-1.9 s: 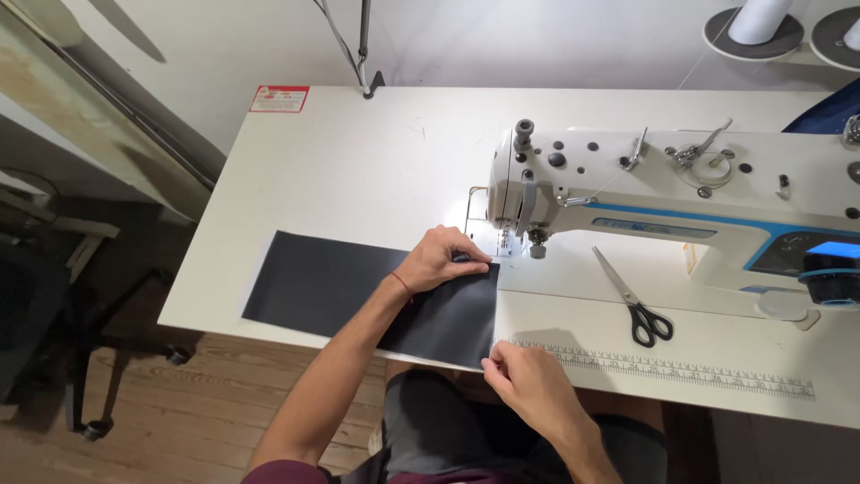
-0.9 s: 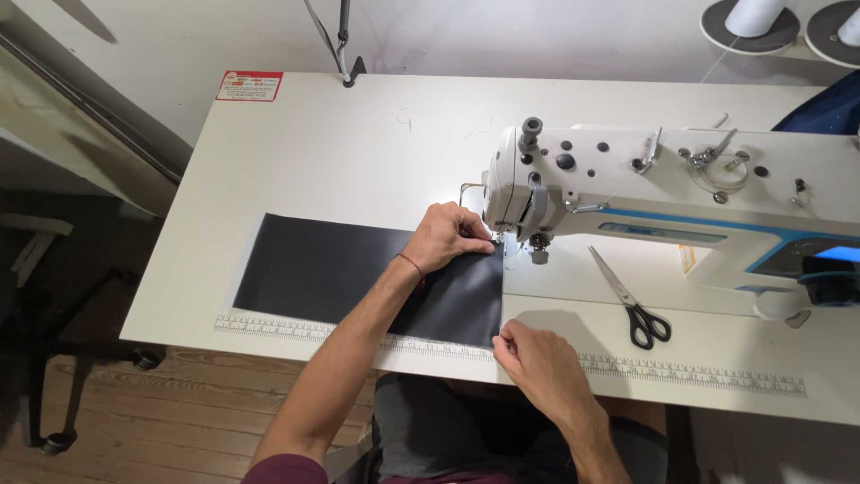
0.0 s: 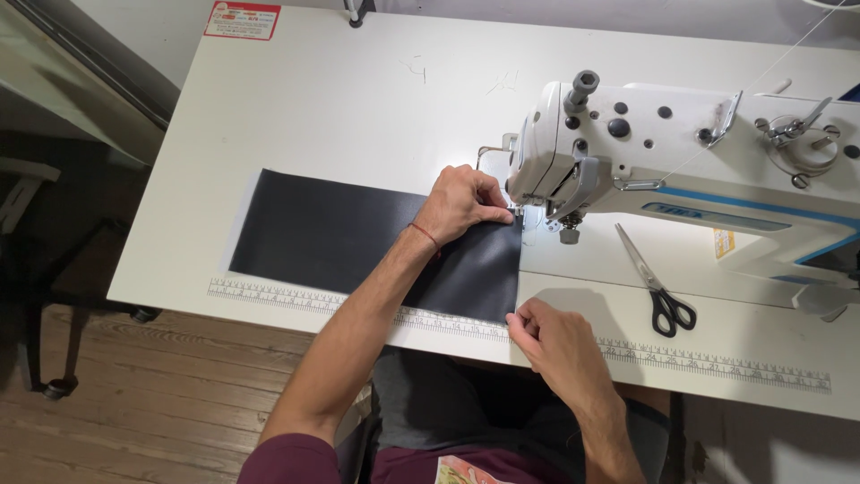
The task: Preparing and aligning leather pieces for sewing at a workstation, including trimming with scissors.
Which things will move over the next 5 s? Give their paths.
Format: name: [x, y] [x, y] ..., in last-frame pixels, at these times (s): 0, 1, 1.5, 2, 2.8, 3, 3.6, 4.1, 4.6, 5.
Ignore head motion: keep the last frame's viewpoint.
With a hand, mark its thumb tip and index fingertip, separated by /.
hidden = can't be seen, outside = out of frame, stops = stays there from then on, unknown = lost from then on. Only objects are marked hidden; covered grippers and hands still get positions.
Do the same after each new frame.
left hand: [516, 222]/[505, 213] [514, 218]/[506, 212] [511, 268]/[501, 247] [505, 314]/[503, 254] [502, 313]/[505, 250] [502, 311]/[504, 250] [503, 315]/[506, 251] [505, 309]/[506, 247] [509, 302]/[500, 247] [511, 292]/[501, 238]
right hand: [513, 319]/[528, 339] [509, 316]/[525, 338] [512, 323]/[522, 337] [519, 333]/[538, 335] [756, 314]/[803, 303] [758, 314]/[801, 302] [752, 316]/[772, 300] [601, 326]/[597, 306] [506, 280]/[514, 260] [507, 282]/[515, 256]

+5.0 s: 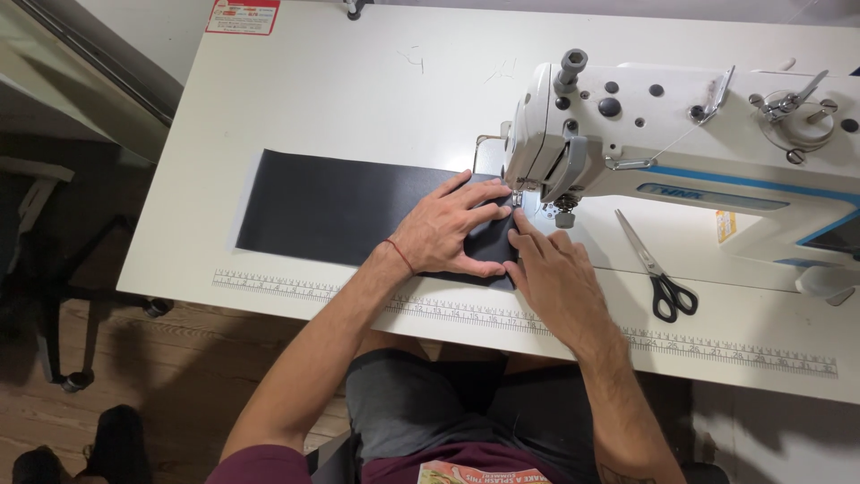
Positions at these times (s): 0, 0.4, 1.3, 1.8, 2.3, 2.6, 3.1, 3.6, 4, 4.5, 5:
black and white leather panel: [374, 215] [375, 208] [379, 190] [383, 180] [383, 178] [382, 175] [384, 170] [386, 163] [384, 161] [388, 151] [388, 145]
left hand: [509, 276]/[499, 222] [508, 266]/[499, 215] [511, 244]/[506, 200] [508, 236]/[502, 220] [506, 232]/[501, 217] [505, 232]/[501, 216] [508, 234]/[500, 210] [507, 225]/[496, 202] [510, 219]/[503, 191] [507, 209]/[502, 185] [507, 203]/[505, 181]
right hand: [506, 266]/[513, 240] [509, 264]/[513, 233] [509, 248]/[516, 238] [509, 251]/[511, 236] [513, 262]/[516, 242] [509, 263]/[505, 243] [510, 260]/[507, 244] [507, 257]/[510, 235] [504, 262]/[514, 242] [642, 270]/[655, 268] [743, 293]/[809, 273]

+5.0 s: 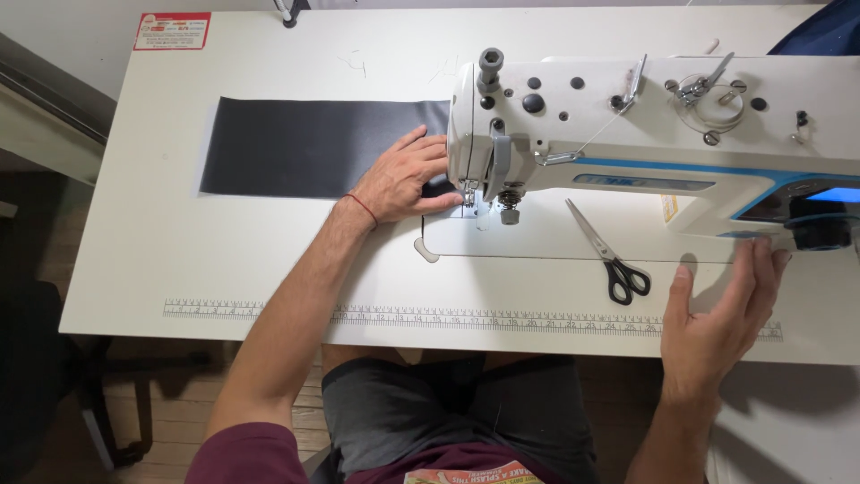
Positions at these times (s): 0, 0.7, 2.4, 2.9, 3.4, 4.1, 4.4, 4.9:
black and white leather panel: [333, 151] [336, 145] [233, 222] [190, 279] [278, 258] [282, 261] [284, 262] [274, 266]
black-handled scissors: [610, 259] [610, 259] hidden hidden [415, 239] [337, 218] [336, 220] [296, 262]
left hand: [460, 199]/[457, 177] [463, 196]/[463, 173] [369, 205]/[362, 159] [301, 199]/[275, 157] [244, 180]/[238, 167] [225, 180]/[232, 178] [230, 188]/[235, 182] [219, 184]/[223, 185]

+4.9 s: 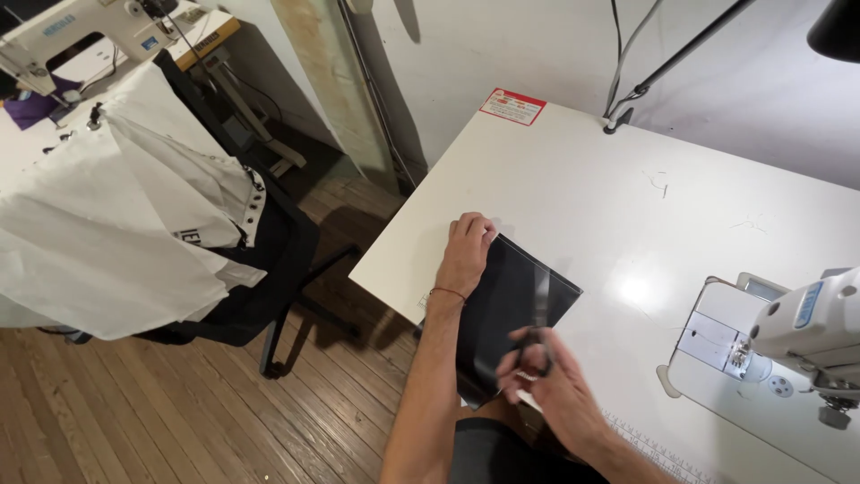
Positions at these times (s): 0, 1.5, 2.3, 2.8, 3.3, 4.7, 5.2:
black and white leather panel: [500, 316] [470, 339] [508, 392] [616, 479] [658, 426] [583, 365] [566, 356]
black-handled scissors: [537, 329] [481, 264] [534, 193] stops
left hand: [490, 233]/[491, 234] [399, 313]/[391, 317] [436, 374]/[465, 385] [498, 422]/[506, 460] [514, 385]/[559, 365] outside/[727, 407] [674, 480]/[714, 389]
right hand: [534, 342]/[513, 340] [470, 280]/[474, 275] [567, 316]/[563, 319] outside outside [688, 478]/[747, 413] [699, 479]/[762, 410]

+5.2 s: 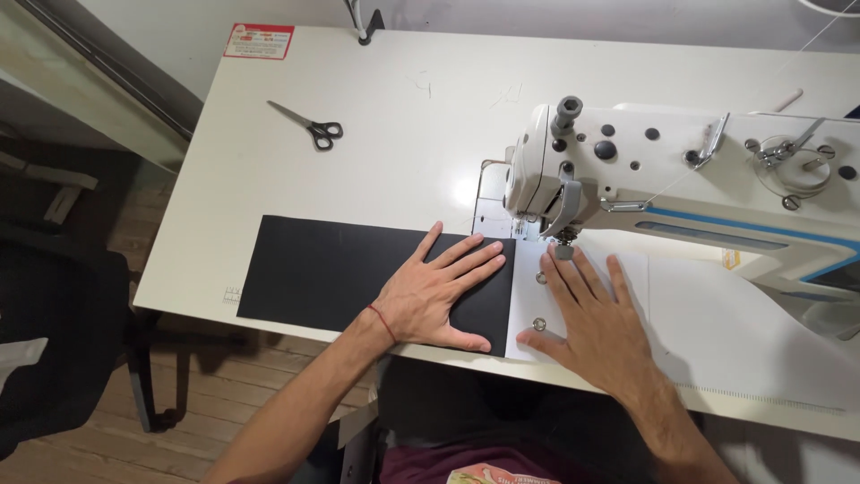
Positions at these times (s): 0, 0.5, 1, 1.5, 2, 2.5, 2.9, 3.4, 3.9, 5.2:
black and white leather panel: [376, 280] [373, 261] [396, 275] [379, 261] [375, 265] [382, 270] [380, 269] [383, 271] [385, 272] [382, 254]
left hand: [491, 348]/[505, 255] [499, 284]/[503, 210] [540, 311]/[540, 274] [492, 318]/[501, 261] [493, 323]/[504, 242] [504, 333]/[518, 253] [498, 332]/[522, 254] [503, 336]/[521, 250] [515, 319]/[523, 252] [510, 304]/[519, 247]
right hand: [516, 335]/[544, 256] [517, 330]/[544, 252] [514, 332]/[545, 253] [487, 324]/[512, 248] [509, 318]/[530, 251] [508, 323]/[531, 265] [510, 320]/[527, 252] [509, 324]/[523, 255] [512, 340]/[526, 255] unknown

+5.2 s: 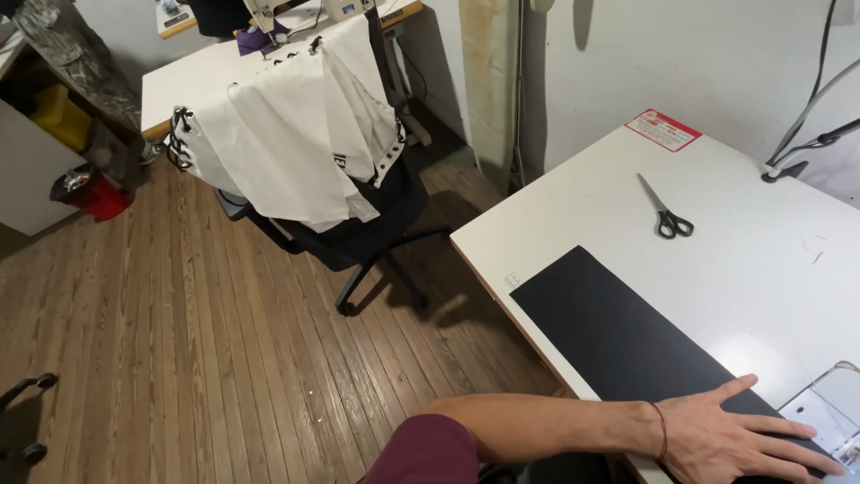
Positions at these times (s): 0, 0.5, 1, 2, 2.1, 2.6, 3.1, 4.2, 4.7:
black and white leather panel: [638, 352] [640, 349] [640, 361] [671, 362] [674, 362] [672, 359] [673, 359] [666, 359] [660, 363]
left hand: outside/[826, 476] outside/[821, 481] outside/[815, 470] outside outside/[859, 463] outside/[859, 460] outside/[859, 459] outside outside

